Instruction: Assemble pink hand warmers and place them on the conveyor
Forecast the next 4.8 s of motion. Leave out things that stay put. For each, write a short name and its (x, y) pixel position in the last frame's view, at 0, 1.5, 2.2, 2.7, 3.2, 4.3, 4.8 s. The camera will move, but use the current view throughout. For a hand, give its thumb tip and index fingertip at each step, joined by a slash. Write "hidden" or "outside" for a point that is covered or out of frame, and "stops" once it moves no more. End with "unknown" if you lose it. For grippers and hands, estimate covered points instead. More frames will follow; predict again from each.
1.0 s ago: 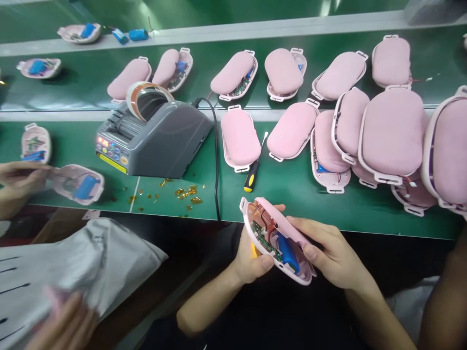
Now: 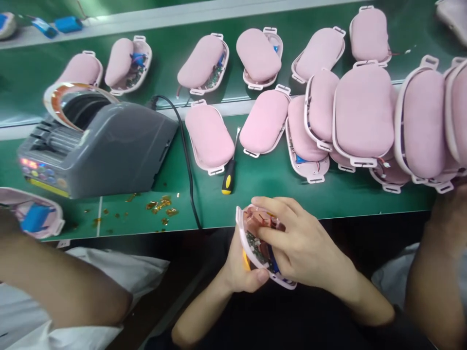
pink hand warmer: (261, 245) (256, 242) (250, 296) (255, 261) (259, 215) (270, 220) (275, 223)
right hand: (269, 234)/(250, 230) (271, 249)/(255, 215) (267, 297)/(243, 242) (275, 264)/(259, 247) (290, 227)/(281, 211) (284, 226)/(286, 220) (277, 236)/(273, 227)

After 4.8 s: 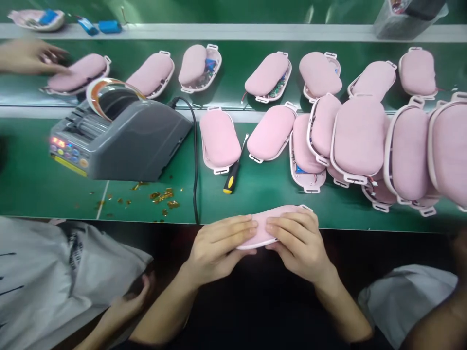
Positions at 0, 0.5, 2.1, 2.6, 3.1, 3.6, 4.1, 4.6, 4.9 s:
pink hand warmer: (269, 227) (266, 222) (382, 27) (382, 48) (382, 67) stops
pink hand warmer: (320, 75) (320, 75) (320, 75) (279, 147) (229, 234) (245, 233) (246, 235) (242, 237) (243, 238)
left hand: (250, 244)/(254, 231) (247, 247)/(255, 242) (253, 193)/(262, 187) (256, 196)/(264, 188) unknown
right hand: (269, 238)/(267, 228) (285, 224)/(275, 214) (356, 37)/(371, 29) unknown

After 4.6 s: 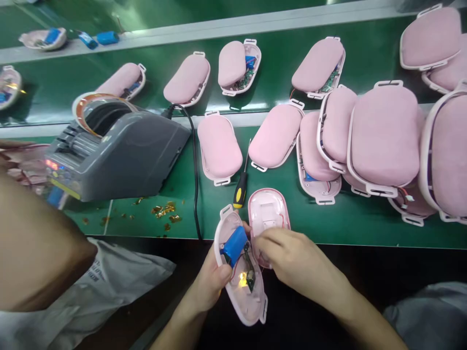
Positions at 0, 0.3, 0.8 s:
right hand: (262, 246)/(255, 250) (261, 245)/(254, 246) (268, 254)/(246, 255)

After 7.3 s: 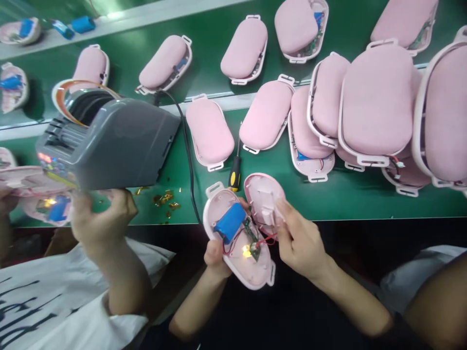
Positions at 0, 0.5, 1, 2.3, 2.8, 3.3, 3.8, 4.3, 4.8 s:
pink hand warmer: (244, 233) (233, 260) (251, 242) (255, 282) (250, 251) (266, 206) (272, 215) (270, 206) (272, 208)
right hand: (283, 222)/(290, 196) (251, 312)/(238, 254) (263, 271)/(261, 209) (277, 281)/(255, 223) (267, 265)/(248, 240) (288, 218)/(282, 198) (291, 224)/(282, 221) (287, 214)/(284, 205) (274, 226)/(269, 207)

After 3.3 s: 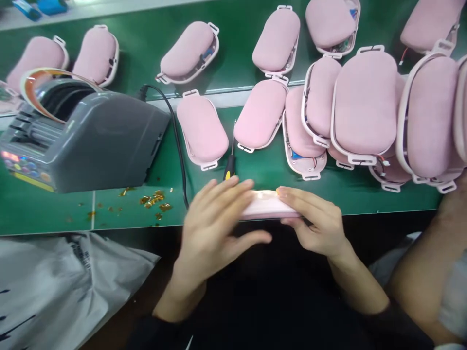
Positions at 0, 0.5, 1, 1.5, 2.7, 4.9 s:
pink hand warmer: (263, 205) (271, 212) (269, 205) (275, 203) (261, 204) (316, 25)
pink hand warmer: (189, 52) (189, 52) (189, 52) (189, 52) (189, 52) (225, 49)
left hand: (264, 229)/(251, 197) (252, 198)/(256, 181) (265, 218)/(273, 208) (253, 228)/(255, 208) (275, 214)/(282, 204) (203, 202)/(212, 195)
right hand: (284, 216)/(279, 197) (287, 222)/(279, 219) (283, 212)/(280, 203) (271, 225)/(267, 205) (289, 217)/(290, 205) (227, 55)/(221, 36)

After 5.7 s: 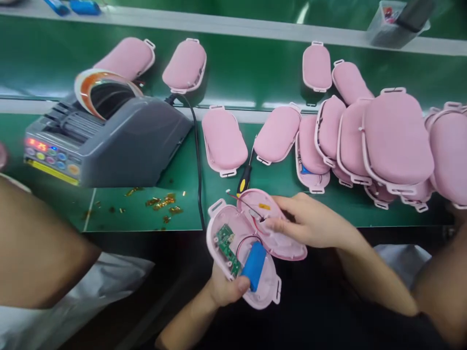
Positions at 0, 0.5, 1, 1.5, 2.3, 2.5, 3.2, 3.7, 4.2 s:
pink hand warmer: (252, 248) (256, 230) (247, 232) (249, 234) (251, 235) (250, 235) (255, 233) stops
right hand: (259, 231)/(256, 220) (260, 209)/(265, 203) (258, 217)/(253, 215) (248, 222)/(247, 218) (245, 214)/(246, 219) (245, 214)/(247, 219) (250, 209)/(246, 215) (247, 219)/(245, 219) (260, 212)/(249, 215)

